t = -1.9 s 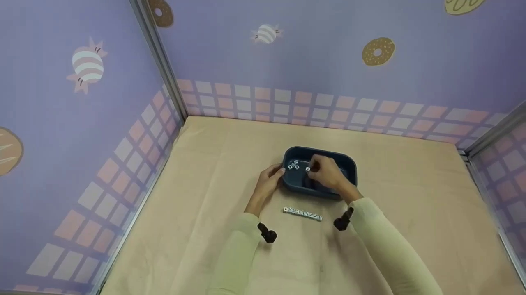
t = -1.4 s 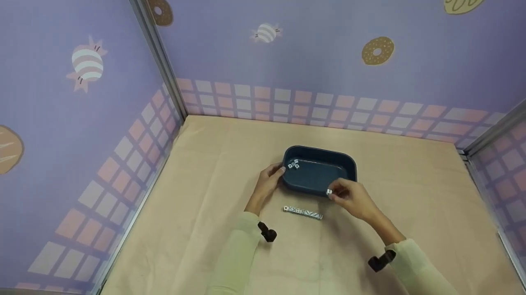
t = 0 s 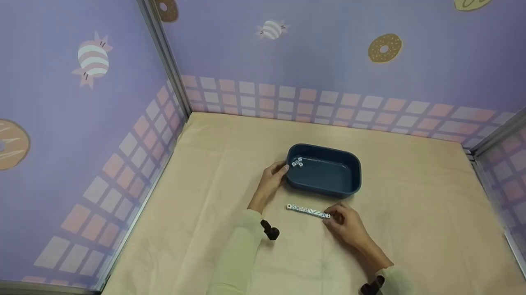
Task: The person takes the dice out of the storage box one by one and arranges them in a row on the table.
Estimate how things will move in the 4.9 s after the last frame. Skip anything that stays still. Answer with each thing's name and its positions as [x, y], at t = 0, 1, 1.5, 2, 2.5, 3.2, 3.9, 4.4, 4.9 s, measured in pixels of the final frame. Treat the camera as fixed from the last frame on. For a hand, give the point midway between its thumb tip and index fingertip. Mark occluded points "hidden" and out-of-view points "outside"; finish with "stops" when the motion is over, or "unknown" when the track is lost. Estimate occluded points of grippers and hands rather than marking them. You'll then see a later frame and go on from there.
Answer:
small white die: [301, 164] [301, 164] [301, 164] [301, 164] [301, 164] [301, 164] [301, 169] [301, 169] [311, 159]
right hand: [321, 213] [321, 213] [321, 213] [326, 191] [311, 166] [299, 159] [298, 166] [299, 166] [308, 158]

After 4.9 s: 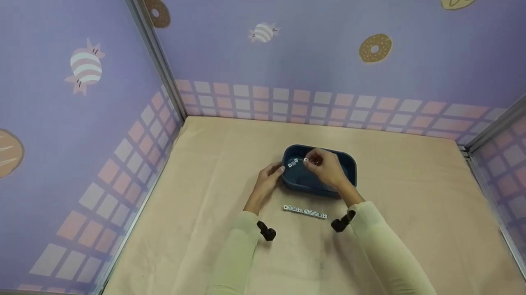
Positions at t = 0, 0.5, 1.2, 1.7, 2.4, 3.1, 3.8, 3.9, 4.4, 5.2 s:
small white die: [306, 160] [328, 192] [328, 216] stops
right hand: [303, 158] [324, 190] [325, 214] [322, 214] [321, 214] [327, 201] [310, 170] [305, 164] [294, 155] [294, 160]

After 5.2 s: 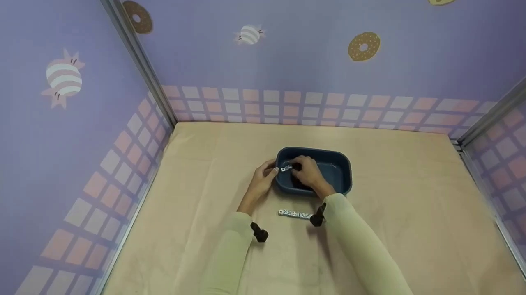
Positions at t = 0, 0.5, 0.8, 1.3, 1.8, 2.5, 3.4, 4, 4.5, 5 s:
small white die: [290, 166] [292, 170] [292, 170] [300, 183] [326, 204] [330, 218] stops
right hand: [288, 163] [289, 167] [288, 167] [296, 181] [322, 203] [326, 217] [322, 217] stops

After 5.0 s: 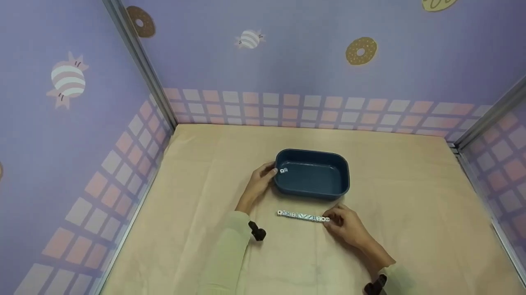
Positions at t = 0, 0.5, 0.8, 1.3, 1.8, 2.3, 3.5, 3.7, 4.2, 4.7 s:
small white die: [286, 170] [286, 170] [286, 170] [286, 170] [285, 170] [285, 171] [309, 182] [321, 194] [335, 213] [333, 219]
right hand: [320, 218] [320, 210] [311, 185] [291, 160] [284, 161] [281, 167] [304, 180] [315, 192] [330, 212] [328, 217]

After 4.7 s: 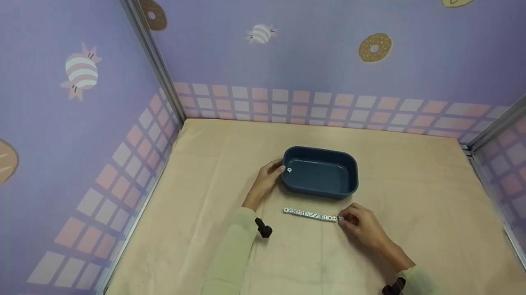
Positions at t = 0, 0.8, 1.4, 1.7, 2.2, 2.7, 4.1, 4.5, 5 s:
small white die: [289, 170] [289, 170] [289, 170] [289, 170] [289, 170] [289, 170] [290, 172] [292, 167] [311, 165]
right hand: [336, 216] [332, 217] [331, 217] [332, 214] [314, 186] [296, 164] [286, 168] [288, 164] [307, 164]

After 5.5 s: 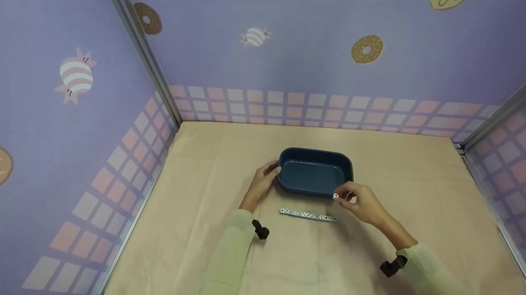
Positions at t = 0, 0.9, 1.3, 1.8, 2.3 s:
small white die: [335, 196] [339, 219] stops
right hand: [331, 195] [334, 217] stops

